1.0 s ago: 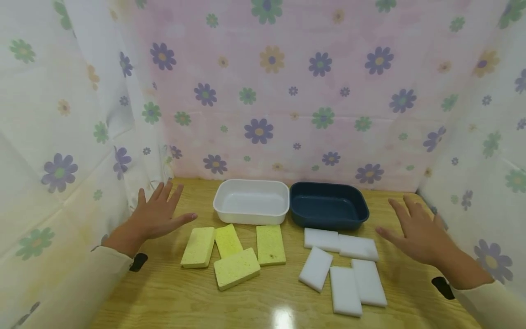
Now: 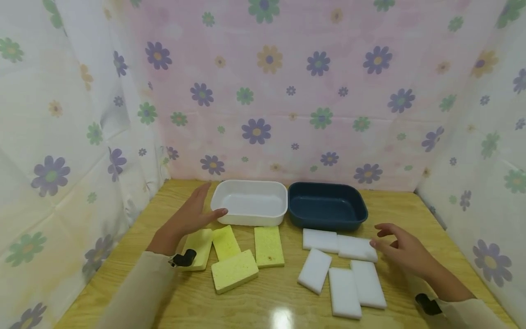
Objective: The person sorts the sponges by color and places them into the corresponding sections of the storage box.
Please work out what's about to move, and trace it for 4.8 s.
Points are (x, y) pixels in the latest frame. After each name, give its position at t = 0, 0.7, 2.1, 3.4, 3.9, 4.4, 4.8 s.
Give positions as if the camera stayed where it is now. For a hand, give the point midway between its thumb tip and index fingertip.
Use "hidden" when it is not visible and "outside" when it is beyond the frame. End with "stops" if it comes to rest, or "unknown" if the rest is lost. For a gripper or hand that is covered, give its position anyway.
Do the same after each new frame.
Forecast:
white rectangular sponge: (358, 248) (358, 248) (358, 247) (357, 243) (348, 239) (320, 222) (301, 209)
right hand: (367, 232) (364, 240) (363, 247) (364, 242) (353, 238) (327, 223) (306, 211)

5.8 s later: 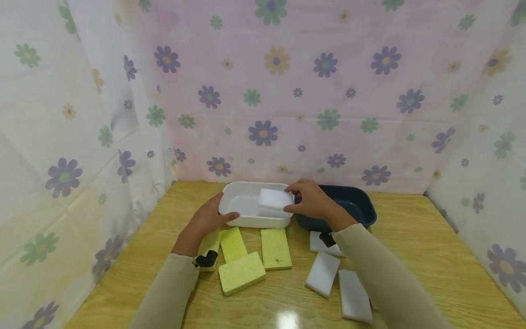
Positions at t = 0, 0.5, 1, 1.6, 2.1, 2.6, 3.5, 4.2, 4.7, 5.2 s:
white rectangular sponge: (276, 199) (271, 204) (269, 205) (269, 212) stops
right hand: (279, 201) (274, 204) (272, 205) (273, 206) (274, 206) (282, 208) (326, 226) (355, 224) (350, 235) (341, 243)

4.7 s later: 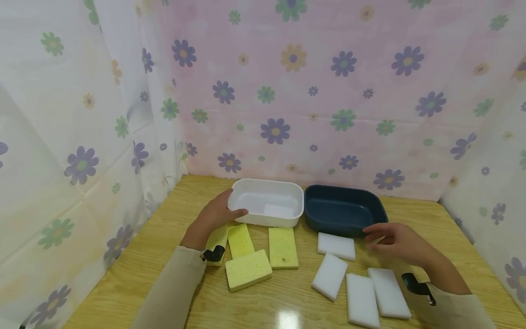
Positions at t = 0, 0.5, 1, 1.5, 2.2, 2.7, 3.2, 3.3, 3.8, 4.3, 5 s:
white rectangular sponge: (336, 246) (336, 246) (336, 246) (338, 247) (340, 246) (341, 243) (338, 237) (335, 234) (321, 200) (302, 195) (286, 193)
white rectangular sponge: (330, 277) (330, 277) (330, 277) (330, 277) (330, 277) (332, 277) (333, 276) (319, 279) stops
right hand: (361, 239) (351, 246) (345, 250) (343, 251) (345, 247) (347, 243) (345, 238) (343, 234) (330, 205) (310, 198) (292, 194)

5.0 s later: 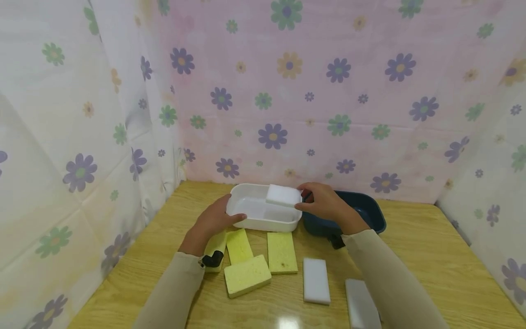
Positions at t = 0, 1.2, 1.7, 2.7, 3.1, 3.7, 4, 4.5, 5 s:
white rectangular sponge: (284, 196) (279, 208) (280, 208) (280, 213) stops
right hand: (290, 198) (286, 208) (286, 209) (286, 211) (287, 211) (295, 212) (303, 219) (316, 246) (317, 273)

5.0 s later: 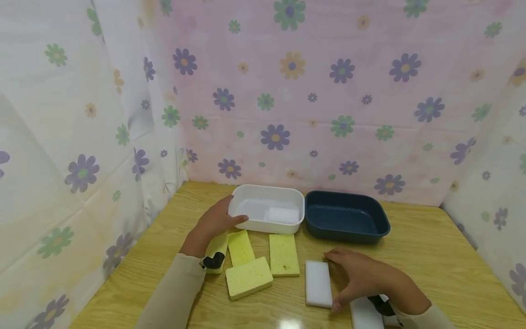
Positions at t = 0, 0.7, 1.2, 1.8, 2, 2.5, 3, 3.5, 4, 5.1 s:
white rectangular sponge: (318, 283) (318, 283) (317, 282) (312, 282) (312, 282) (312, 275) (303, 243) (291, 220) (278, 203) (258, 202)
right hand: (320, 276) (318, 283) (317, 283) (314, 284) (314, 283) (314, 277) (305, 245) (293, 221) (279, 203) (258, 200)

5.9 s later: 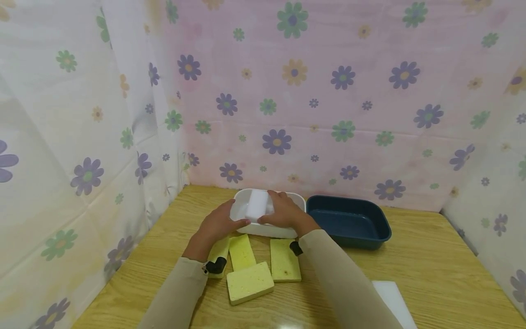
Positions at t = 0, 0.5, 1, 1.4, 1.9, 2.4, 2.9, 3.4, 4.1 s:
white rectangular sponge: (394, 302) (394, 302) (394, 302) (394, 302) (394, 302) (394, 302) (394, 302) (394, 302) (398, 314)
right hand: (257, 205) (257, 205) (258, 203) (262, 204) (266, 205) (289, 222) (336, 249) (374, 274) (386, 293)

